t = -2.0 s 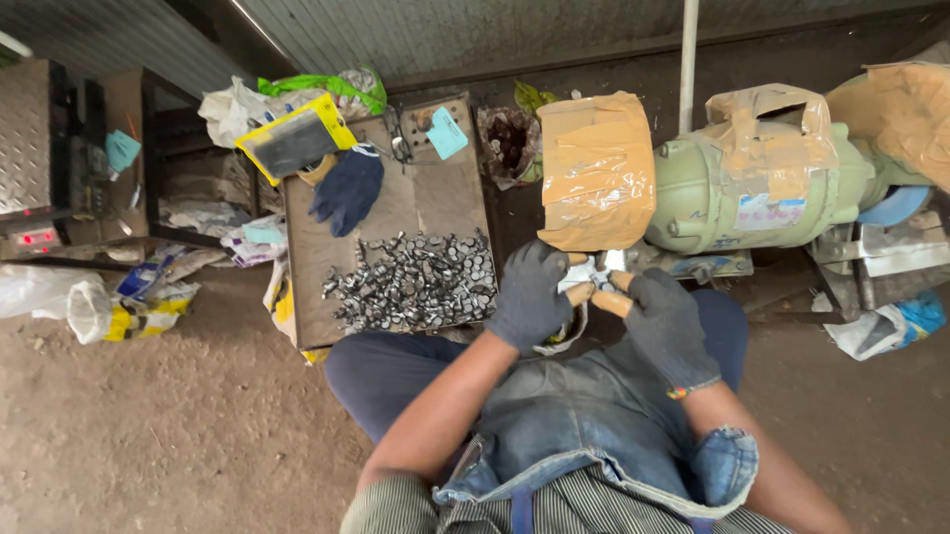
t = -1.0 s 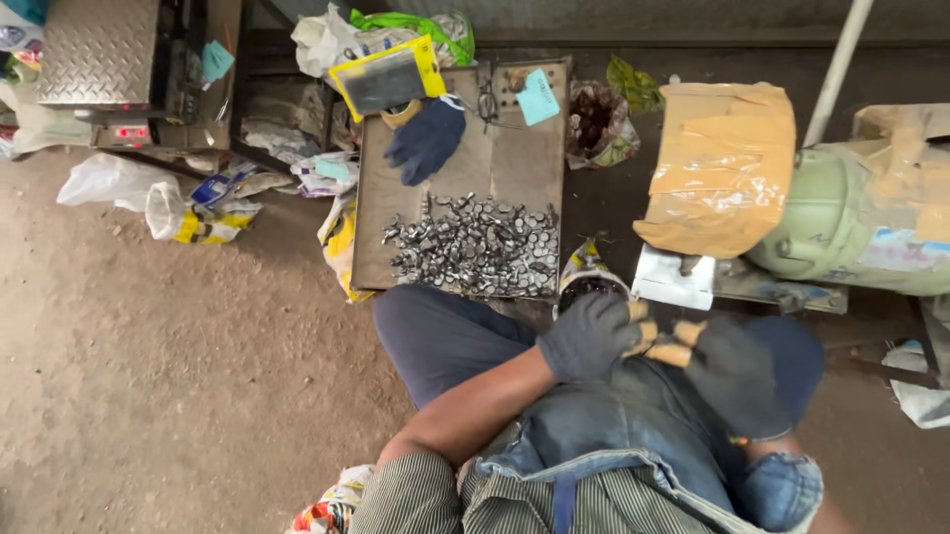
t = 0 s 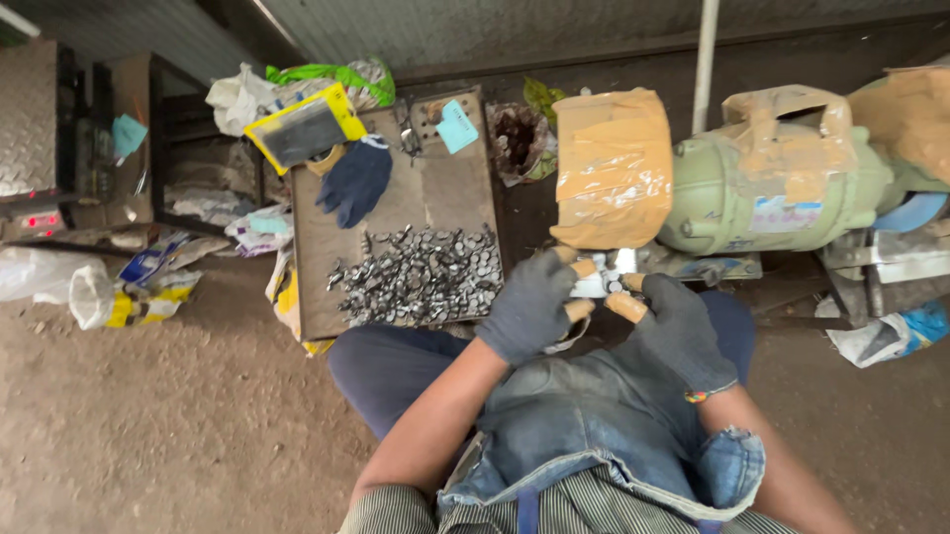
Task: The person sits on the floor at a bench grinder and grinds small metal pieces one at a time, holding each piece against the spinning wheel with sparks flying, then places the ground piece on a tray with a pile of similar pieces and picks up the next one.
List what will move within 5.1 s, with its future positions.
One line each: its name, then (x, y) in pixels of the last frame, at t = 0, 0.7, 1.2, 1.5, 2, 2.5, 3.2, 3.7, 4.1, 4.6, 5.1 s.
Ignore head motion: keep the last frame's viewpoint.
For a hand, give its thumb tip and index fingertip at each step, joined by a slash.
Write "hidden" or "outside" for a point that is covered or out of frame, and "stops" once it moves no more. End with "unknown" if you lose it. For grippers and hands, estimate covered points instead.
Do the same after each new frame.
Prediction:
small metal piece: hidden hidden hidden hidden (619, 281) (612, 273) (602, 335) hidden hidden hidden hidden
small metal piece: hidden hidden hidden hidden hidden hidden hidden hidden (614, 285) (608, 277) (585, 337)
left hand: (590, 309)/(590, 269) (592, 277)/(590, 265) (500, 321)/(512, 299) (505, 300)/(507, 280) (593, 298)/(581, 271) (600, 274)/(601, 251) (583, 343)/(589, 324) (508, 302)/(512, 280) (591, 294)/(583, 264) (589, 280)/(585, 267) (565, 343)/(571, 326)
right hand: (614, 301)/(624, 281) (607, 287)/(615, 264) (592, 361)/(597, 346) (584, 342)/(586, 330) (622, 298)/(632, 274) (607, 291)/(620, 270) (608, 344)/(613, 321) (583, 351)/(591, 326) (609, 306)/(618, 281) (606, 292)/(615, 267) (589, 352)/(598, 330)

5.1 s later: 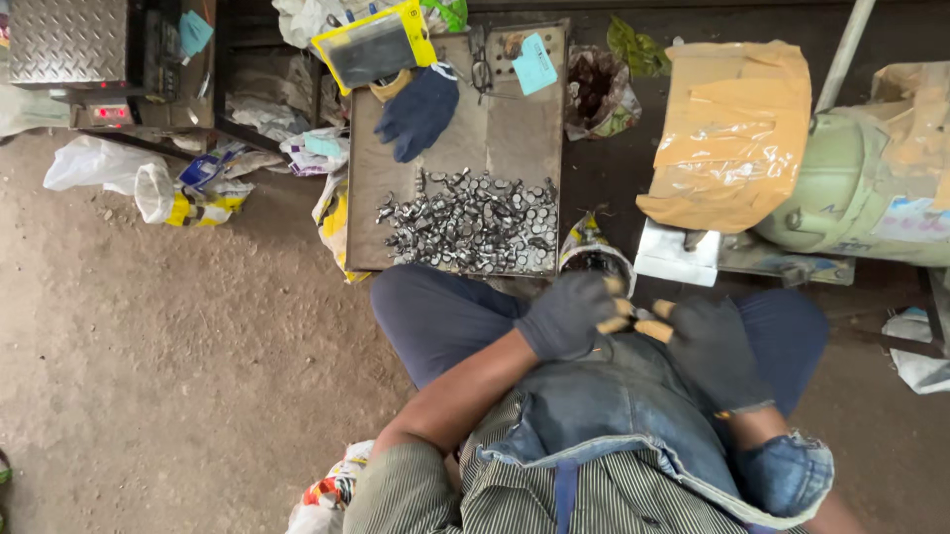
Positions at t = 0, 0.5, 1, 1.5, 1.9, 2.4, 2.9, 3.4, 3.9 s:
small metal piece: hidden hidden (694, 277) (688, 255) (679, 252) hidden hidden hidden hidden
small metal piece: hidden hidden hidden hidden hidden hidden (648, 305) (690, 253) (682, 253)
left hand: (618, 316)/(628, 300) (554, 260)/(541, 240) (650, 277)/(640, 240) (673, 254)/(675, 236) (666, 258)/(669, 243) (531, 264)/(531, 240) (628, 305)/(638, 289) (671, 252)/(676, 226) (663, 265)/(662, 246)
right hand: (643, 330)/(657, 309) (633, 328)/(647, 312) (676, 288)/(697, 259) (680, 269)/(697, 245) (677, 267)/(696, 243) (635, 324)/(646, 311) (651, 323)/(642, 308) (677, 285)/(692, 259) (676, 272)/(697, 249)

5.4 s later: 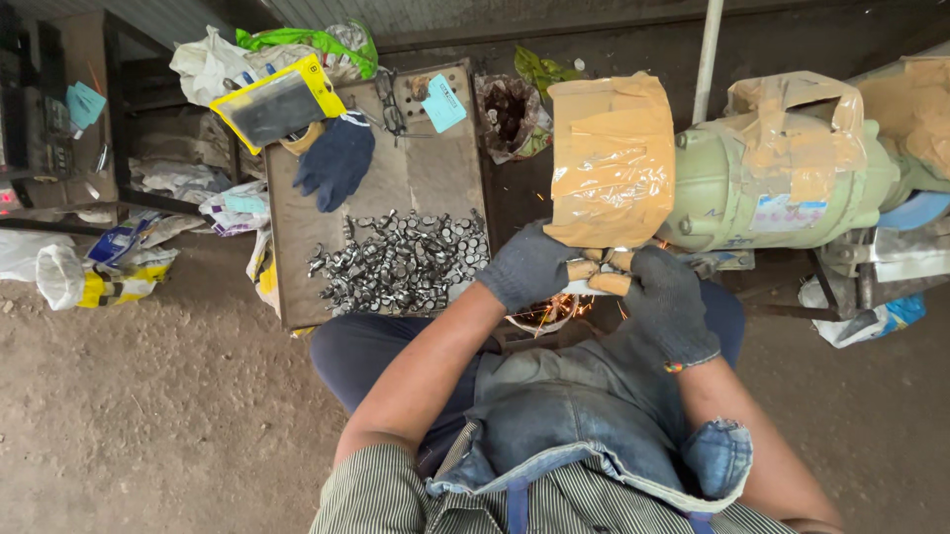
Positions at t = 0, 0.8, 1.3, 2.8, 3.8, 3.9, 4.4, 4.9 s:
left hand: (589, 270)/(586, 255) (478, 306)/(457, 265) (560, 317)/(566, 303) (464, 278)/(471, 264) (589, 274)/(587, 256) (586, 267)/(584, 254) (491, 305)/(498, 292) (499, 295)/(496, 263)
right hand: (603, 284)/(604, 260) (577, 342)/(587, 324) (582, 336)/(587, 305) (576, 339)/(585, 320) (604, 288)/(609, 260) (605, 271)/(621, 259) (581, 347)/(588, 329) (564, 348)/(572, 307)

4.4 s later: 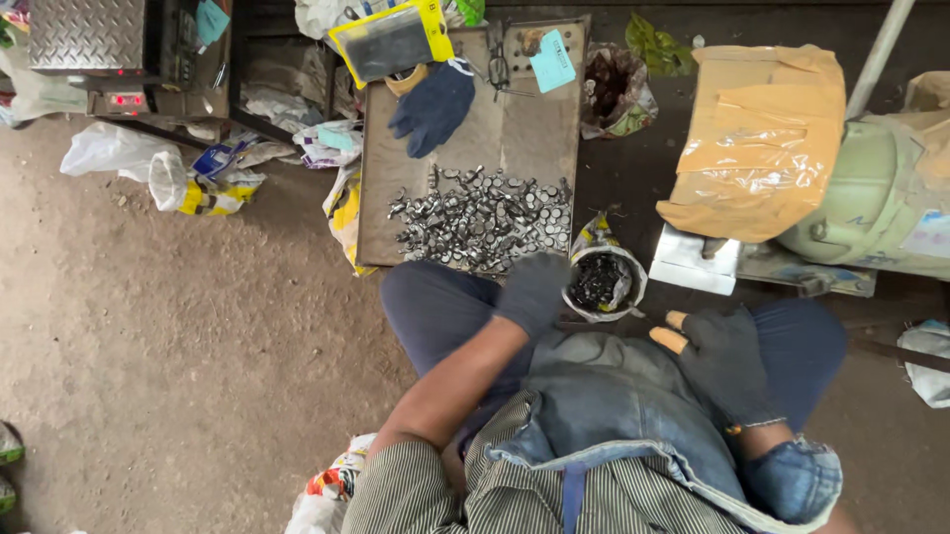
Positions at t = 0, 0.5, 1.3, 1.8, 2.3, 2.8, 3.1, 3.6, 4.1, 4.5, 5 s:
small metal piece: hidden hidden (703, 262) (689, 318) hidden hidden hidden hidden hidden hidden hidden
small metal piece: hidden hidden hidden hidden hidden (707, 263) (702, 260) (667, 319) hidden hidden hidden
left hand: (565, 279)/(574, 268) (579, 270)/(581, 237) (689, 265)/(690, 247) (649, 329)/(671, 308) (557, 265)/(555, 236) (683, 264)/(681, 236) (683, 263)/(682, 247) (636, 322)/(650, 307) (596, 272)/(601, 255) (684, 261)/(676, 237) (679, 259)/(679, 245)
right hand: (655, 341)/(667, 324) (641, 337)/(658, 296) (694, 278)/(713, 259) (683, 334)/(704, 310) (670, 324)/(684, 305) (701, 281)/(725, 266) (699, 278)/(710, 254) (671, 335)/(681, 315) (666, 327)/(680, 301) (699, 278)/(725, 261) (694, 267)/(710, 243)

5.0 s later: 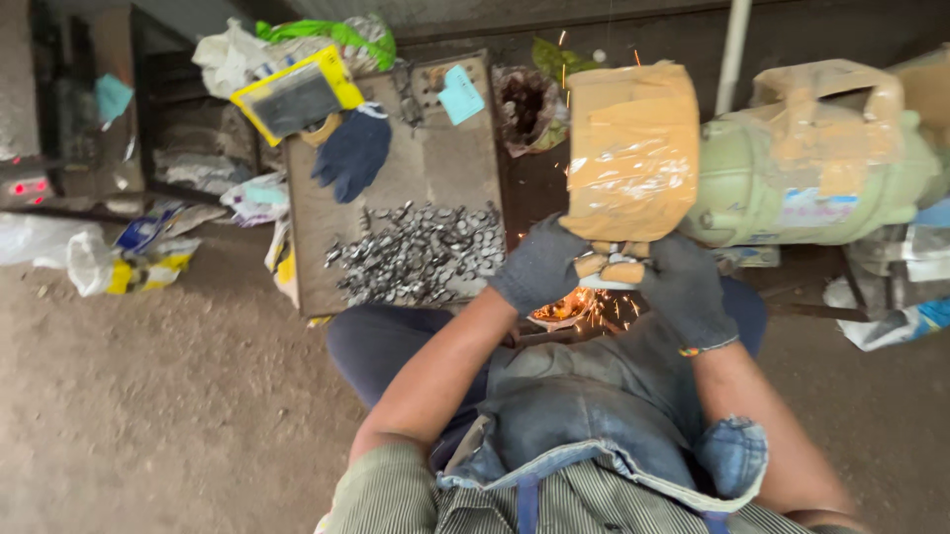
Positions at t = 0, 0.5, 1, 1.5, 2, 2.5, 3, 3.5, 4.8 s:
small metal piece: hidden hidden hidden (624, 272) (620, 277) (619, 263) (599, 322) hidden hidden
left hand: (601, 262)/(600, 249) (487, 298)/(483, 286) (552, 342)/(563, 322) (589, 298)/(596, 288) (604, 279)/(597, 252) (602, 271)/(603, 255) (581, 340)/(582, 324) (485, 297)/(489, 272) (602, 269)/(598, 253)
right hand: (614, 268)/(625, 243) (590, 342)/(603, 324) (614, 330)/(612, 290) (627, 282)/(639, 260) (618, 295)/(640, 264) (624, 274)/(625, 250) (607, 340)/(615, 317) (594, 327)/(606, 310) (619, 279)/(627, 254)

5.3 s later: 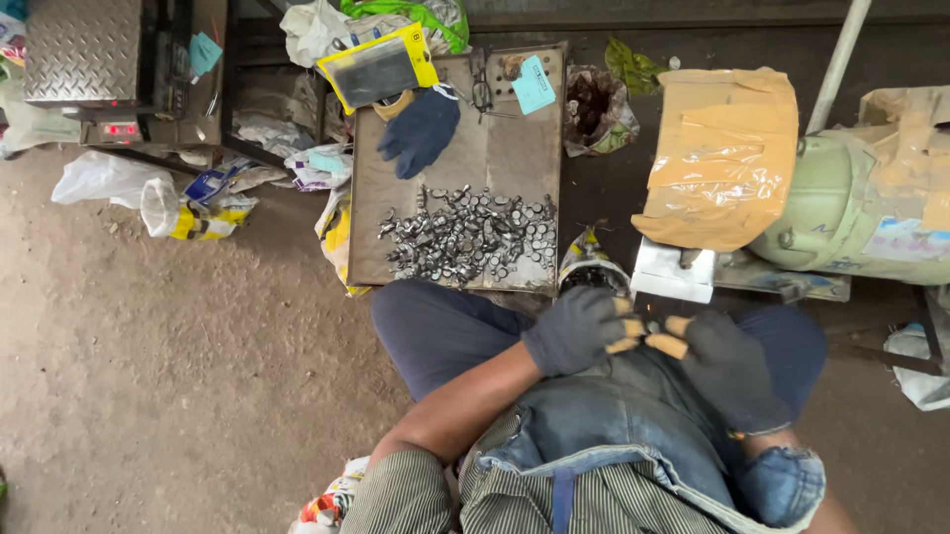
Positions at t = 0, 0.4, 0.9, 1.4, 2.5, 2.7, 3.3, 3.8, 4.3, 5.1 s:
left hand: (628, 340)/(635, 327) (526, 267)/(528, 253) (657, 285)/(648, 259) (660, 271)/(668, 248) (535, 264)/(547, 246) (531, 263)/(538, 248) (664, 287)/(668, 257) (663, 283)/(663, 256) (668, 280)/(664, 256) (660, 272)/(660, 257)
right hand: (656, 346)/(670, 324) (638, 345)/(652, 330) (668, 310)/(681, 284) (677, 287)/(689, 261) (635, 337)/(647, 319) (630, 334)/(646, 315) (686, 292)/(701, 275) (685, 293)/(700, 278) (685, 293)/(697, 273) (682, 282)/(690, 261)

